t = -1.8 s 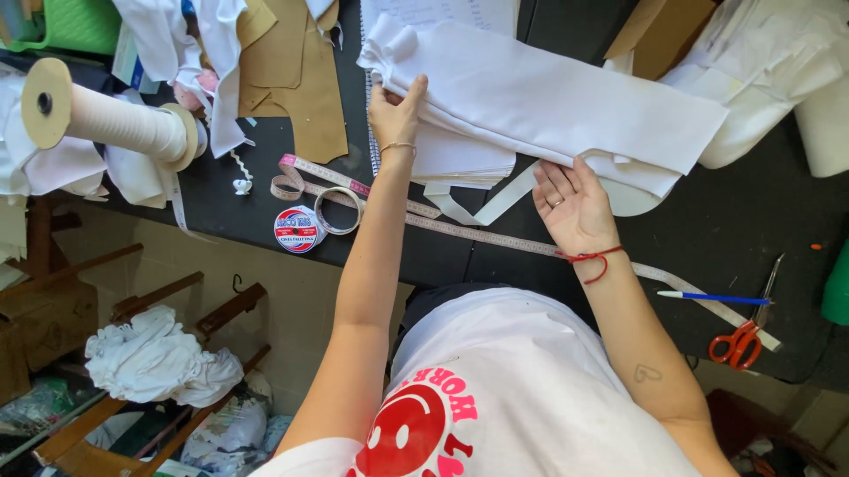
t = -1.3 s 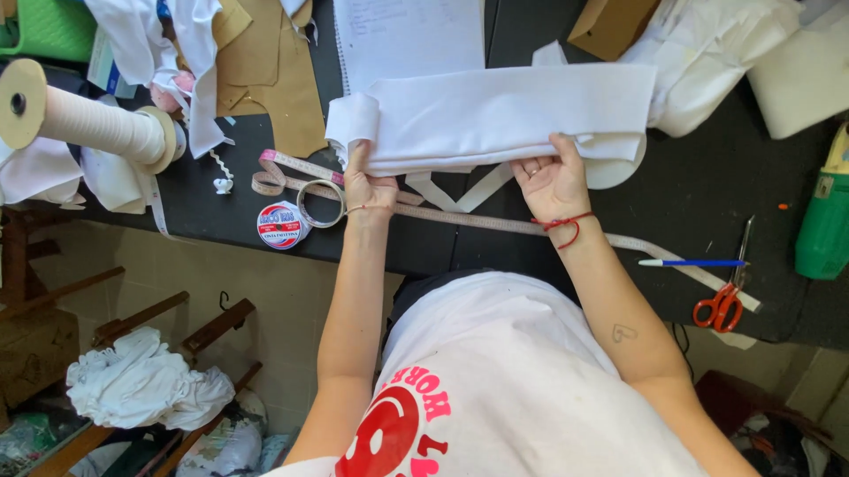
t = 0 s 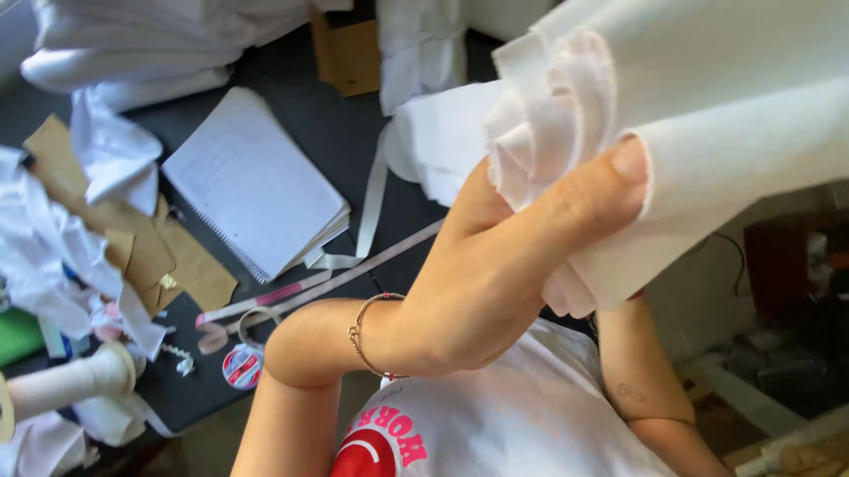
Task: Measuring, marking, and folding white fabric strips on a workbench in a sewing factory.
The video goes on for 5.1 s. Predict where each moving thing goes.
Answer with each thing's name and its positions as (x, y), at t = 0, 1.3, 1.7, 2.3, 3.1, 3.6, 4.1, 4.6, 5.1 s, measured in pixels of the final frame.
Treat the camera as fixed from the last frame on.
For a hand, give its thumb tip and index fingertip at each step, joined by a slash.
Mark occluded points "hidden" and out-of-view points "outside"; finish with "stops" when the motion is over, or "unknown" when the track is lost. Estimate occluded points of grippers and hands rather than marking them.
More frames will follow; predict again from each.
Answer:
stack of long white fabric panels: (624, 139) (759, 15) (746, 33) stops
folded white fabric bundle: (422, 46) (422, 46) (422, 46) (422, 56) (339, 223) (348, 229) (352, 232) (344, 237) (342, 236)
thin white fabric tie: hidden (411, 53) (411, 53) (419, 38) (369, 246) (387, 256) (379, 260) (404, 267) (395, 248)
left hand: (630, 163)/(676, 129) (704, 20)/(701, 3) (547, 159)/(547, 156) (415, 92)/(379, 70) (356, 280)/(353, 286) (372, 281)/(358, 275) (383, 268)/(361, 272) (395, 287)/(410, 289) (376, 332)/(369, 332)
right hand: (546, 214)/(520, 201) (814, 26)/(817, 18) outside (420, 66)/(423, 67) (382, 232)/(388, 232) (376, 255)/(373, 257) (356, 240)/(358, 239) (377, 248)/(377, 243) (371, 168)/(367, 164)

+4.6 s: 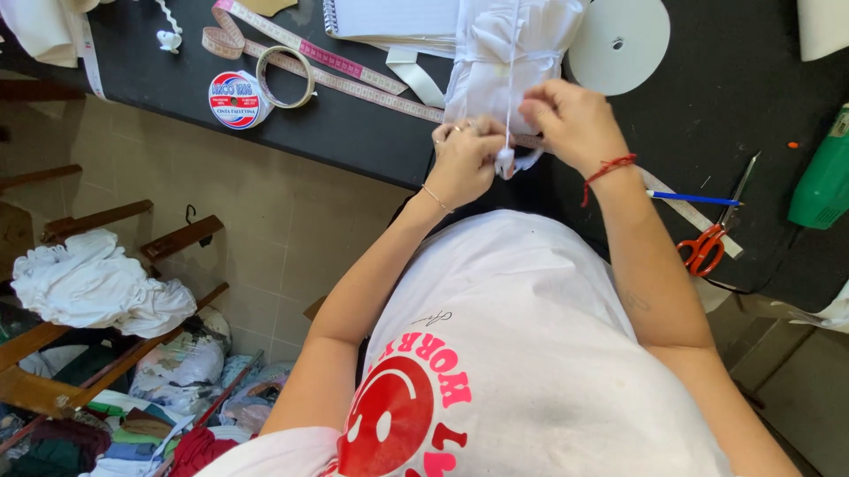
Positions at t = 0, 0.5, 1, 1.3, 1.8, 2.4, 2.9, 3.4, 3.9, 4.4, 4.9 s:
folded white fabric bundle: (508, 60) (516, 57) (527, 48) (525, 39) (528, 25) (522, 30) (530, 51) (523, 44) (523, 39) (531, 10) (536, 10)
thin white fabric tie: (507, 148) (523, 122) (529, 60) (530, 54) (548, 18) (633, 31) (633, 31) (633, 31) (538, 34) outside outside
left hand: (490, 160)/(506, 176) (424, 184)/(413, 177) (509, 42)/(495, 49) (502, 48)/(500, 38) (528, 16)/(520, 10) outside/(531, 5) (531, 3)/outside (504, 116)/(538, 83) (462, 14)/outside outside outside
right hand: (528, 106)/(525, 100) (647, 8)/outside (564, 67)/(553, 55) (562, 55)/(562, 55) (575, 7)/outside (528, 90)/(543, 85) (534, 173)/(517, 182) (532, 182)/(516, 189) (575, 39)/(581, 25) outside outside

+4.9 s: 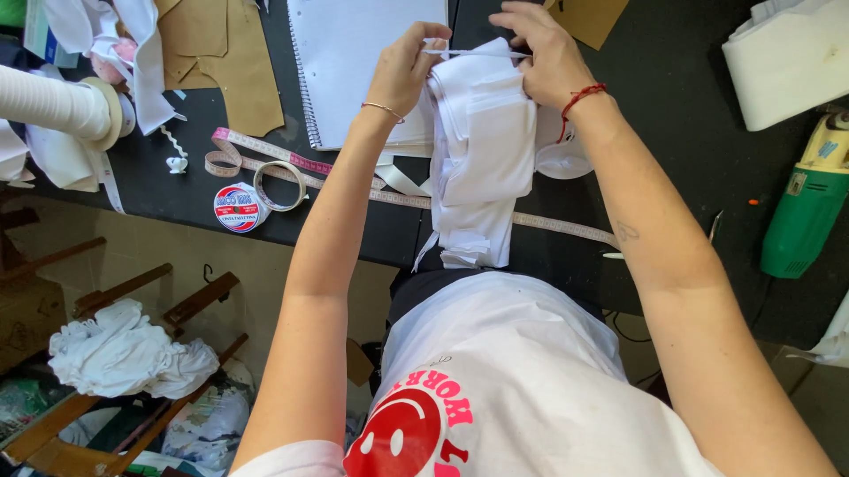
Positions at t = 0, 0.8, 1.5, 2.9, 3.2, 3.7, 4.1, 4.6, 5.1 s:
folded white fabric bundle: (483, 126) (483, 147) (476, 169) (512, 225) (510, 223) (505, 246) (497, 237) stops
thin white fabric tie: (478, 53) (565, 163) stops
left hand: (430, 49)/(447, 39) (431, 145)/(446, 118) (462, 155)/(473, 120) (474, 107)/(482, 80) (486, 131)/(477, 108) (499, 252)/(506, 247) (493, 215)/(485, 204) (476, 194)/(495, 195) (497, 255)/(503, 260)
right hand: (534, 64)/(493, 23) (511, 151)/(531, 87) (542, 181)/(499, 201) (522, 210)/(501, 211) (528, 207)/(512, 208) (530, 224)/(515, 201) (513, 225)/(524, 200) (517, 207)/(503, 206) (530, 240)/(541, 210)

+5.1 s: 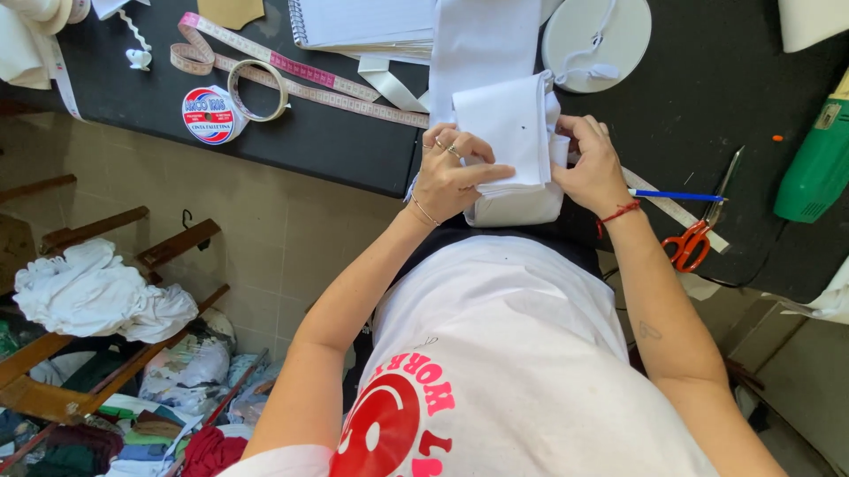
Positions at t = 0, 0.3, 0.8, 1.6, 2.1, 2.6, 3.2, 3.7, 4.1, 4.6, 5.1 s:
folded white fabric bundle: (511, 148) (510, 145) (516, 176) (510, 174) (506, 165) (503, 165) (507, 168) (510, 154) (509, 143) (598, 159) (718, 128)
thin white fabric tie: (597, 40) (597, 40) (597, 40) (597, 40) (597, 40) (597, 40) (597, 40) (597, 40) (597, 40) (597, 40) outside
left hand: (504, 168)/(511, 173) (496, 135)/(497, 123) (524, 190)/(531, 187) (508, 182)/(517, 184) (469, 197)/(507, 189) (477, 166)/(466, 163) (516, 177)/(493, 119) (472, 171)/(496, 143) (480, 152)/(450, 127) (582, 183)/(550, 143) (598, 34)/(579, 21)
right hand: (539, 162)/(554, 127) (531, 173)/(553, 165) (532, 264)/(548, 264) (524, 259)/(535, 264) (540, 207)/(537, 204) (537, 207)/(536, 204) (527, 233)/(526, 238) (514, 119)/(531, 102) (515, 108)/(543, 72) (608, 165)/(650, 106) (808, 109)/(782, 79)

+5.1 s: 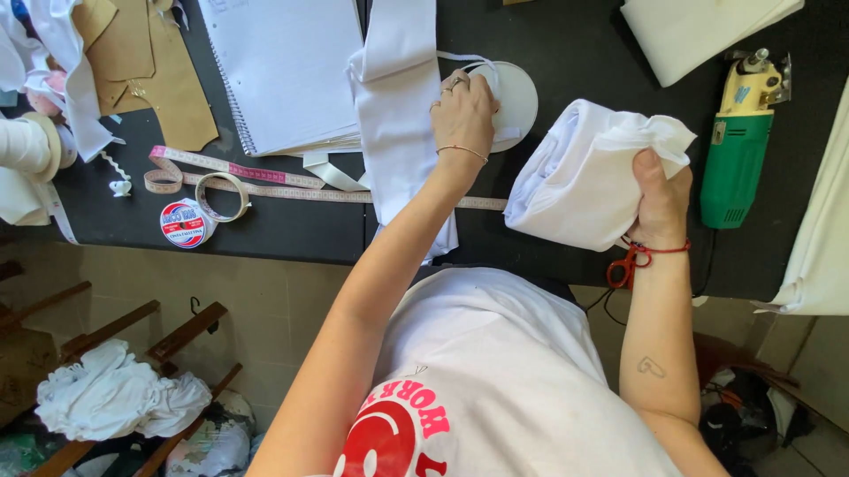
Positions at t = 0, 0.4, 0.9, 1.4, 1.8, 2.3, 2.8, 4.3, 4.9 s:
folded white fabric bundle: (590, 175) (615, 221) (701, 327) (629, 314) (574, 287) (641, 339) (568, 333) (516, 227) (531, 216)
loose white fabric strips: (402, 119) (402, 119) (418, 260) (414, 199) (411, 165) stops
thin white fabric tie: (488, 73) (510, 111) (455, 142) (416, 165) (392, 178) (520, 187) (472, 206) (444, 246) (572, 304)
left hand: (495, 103)/(475, 98) (588, 150)/(587, 152) unknown
right hand: (644, 154)/(634, 127) (707, 102)/(674, 79) (753, 253)/(716, 225) (703, 271)/(666, 225) (644, 272)/(601, 201) (703, 293)/(671, 269) (602, 284)/(567, 246) (565, 250)/(577, 259) (555, 317)/(561, 308)

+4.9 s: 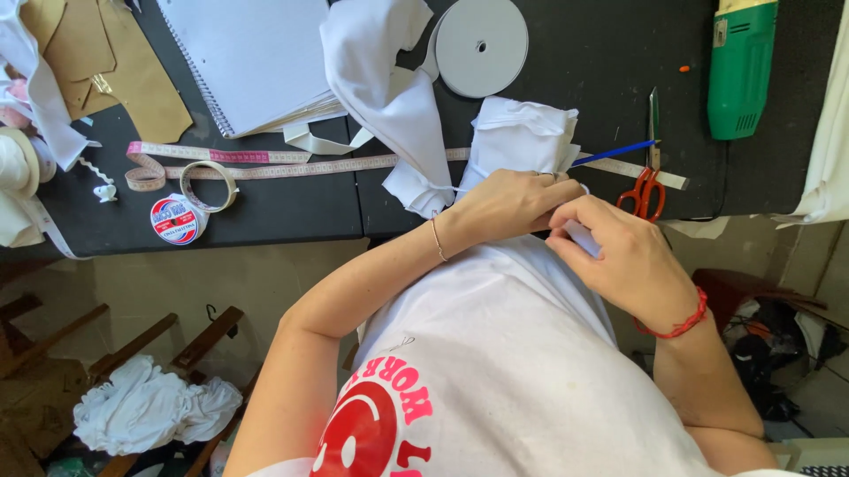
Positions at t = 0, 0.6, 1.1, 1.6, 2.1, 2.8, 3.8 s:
folded white fabric bundle: (520, 148) (518, 154) (520, 154) (508, 164) stops
thin white fabric tie: (573, 228) (523, 183) (528, 186) (498, 201) (498, 201) hidden hidden
blue pen with white cap: (613, 152) (613, 152) (613, 152) (593, 157) (609, 164) (428, 349) (414, 366)
masking tape roll: (208, 186) (208, 186) (208, 186) (208, 186) (209, 189) (474, 267) (436, 223)
left hand: (564, 220)/(574, 197) (553, 199)/(552, 192) (543, 204)/(535, 187) (456, 222)/(474, 204) (223, 209)/(215, 212) (459, 278)/(458, 291) (437, 238)/(423, 218)
right hand: (557, 244)/(562, 232) (572, 172)/(557, 170) (582, 164)/(580, 157) (616, 151)/(618, 144) (659, 112)/(645, 122) (454, 236)/(484, 266) (449, 231)/(456, 233)

